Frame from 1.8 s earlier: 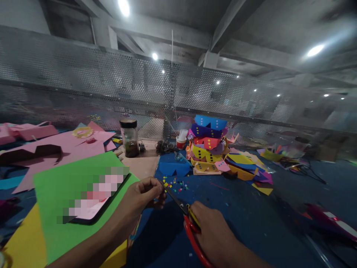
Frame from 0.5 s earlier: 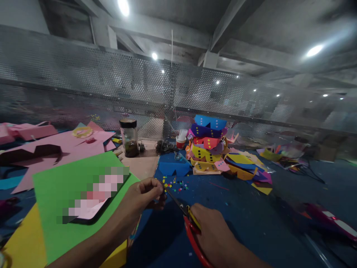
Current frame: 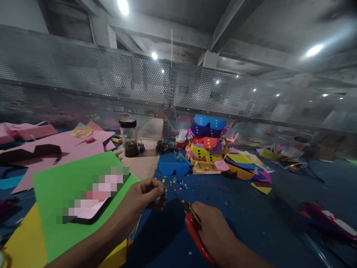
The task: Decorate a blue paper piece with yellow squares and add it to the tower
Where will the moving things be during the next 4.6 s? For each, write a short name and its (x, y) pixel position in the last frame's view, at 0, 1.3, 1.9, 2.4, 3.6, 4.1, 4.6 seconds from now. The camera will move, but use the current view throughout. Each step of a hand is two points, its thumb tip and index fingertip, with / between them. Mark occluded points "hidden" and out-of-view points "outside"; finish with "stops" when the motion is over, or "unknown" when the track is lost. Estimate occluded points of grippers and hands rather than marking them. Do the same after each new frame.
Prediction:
red and yellow scissors: (189, 213) (244, 198) (242, 192) (245, 193) stops
notched blue paper piece: (173, 168) (173, 168) (173, 168) (173, 168) (174, 177) (174, 175) (173, 174)
thin yellow paper strip: (165, 189) (149, 190) (147, 188) hidden hidden hidden hidden
left hand: (167, 188)/(163, 193) (165, 188)/(164, 186) (162, 185)/(162, 184) (156, 180)/(159, 178) (165, 184)/(166, 175) unknown
right hand: (194, 219)/(192, 222) (247, 203)/(248, 197) (249, 197)/(244, 191) (186, 166)/(184, 160) (269, 197)/(259, 191) (324, 231)/(307, 212) unknown

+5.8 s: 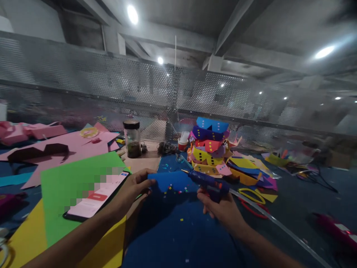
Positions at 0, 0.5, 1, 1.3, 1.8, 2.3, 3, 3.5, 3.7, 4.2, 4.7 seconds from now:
blue hot glue gun: (209, 184) (207, 189) (205, 193) (204, 197) stops

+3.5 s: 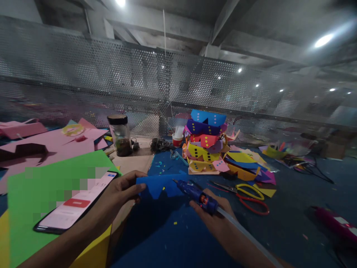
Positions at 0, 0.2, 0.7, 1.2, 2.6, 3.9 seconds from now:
notched blue paper piece: (162, 185) (162, 185) (162, 184) (162, 184) (142, 160) (150, 168)
blue hot glue gun: (199, 197) (199, 197) (199, 196) (198, 196) (184, 184) (177, 191)
left hand: (148, 184)/(150, 182) (148, 183)/(150, 182) (148, 184)/(149, 181) (148, 184)/(149, 182) (128, 166)/(127, 164) (136, 172)/(135, 170)
right hand: (197, 205)/(200, 208) (194, 204)/(201, 209) (194, 204)/(201, 210) (194, 203)/(199, 207) (180, 194)/(182, 195) (176, 202)/(177, 200)

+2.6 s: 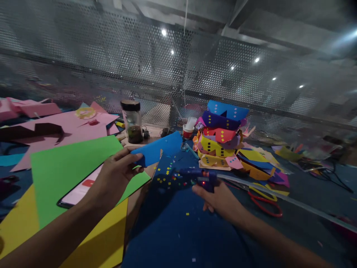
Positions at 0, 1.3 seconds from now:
notched blue paper piece: (158, 150) (165, 159)
blue hot glue gun: (198, 178) (190, 184)
left hand: (145, 155)/(143, 152) (152, 161)/(150, 160)
right hand: (194, 188)/(195, 188) (188, 194)/(189, 193)

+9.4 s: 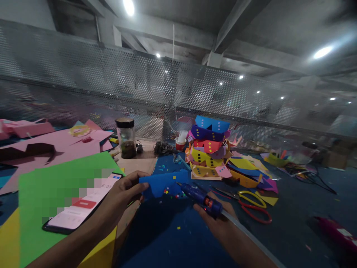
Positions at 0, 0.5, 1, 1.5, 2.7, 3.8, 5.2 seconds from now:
notched blue paper piece: (164, 182) (164, 183) (163, 182) (162, 181) (154, 170) (155, 171) (163, 181)
blue hot glue gun: hidden hidden (206, 197) (208, 192) (178, 194) (181, 189) (202, 198)
small yellow paper square: (175, 177) (174, 177) (173, 176) (172, 174) (163, 162) (163, 163) (172, 175)
small yellow paper square: hidden hidden hidden hidden hidden (157, 186) (174, 180)
left hand: (150, 185)/(151, 182) (150, 184)/(150, 183) (150, 183)/(150, 182) (149, 181)/(149, 180) (142, 174)/(142, 172) (142, 175)/(143, 172) (150, 183)/(150, 182)

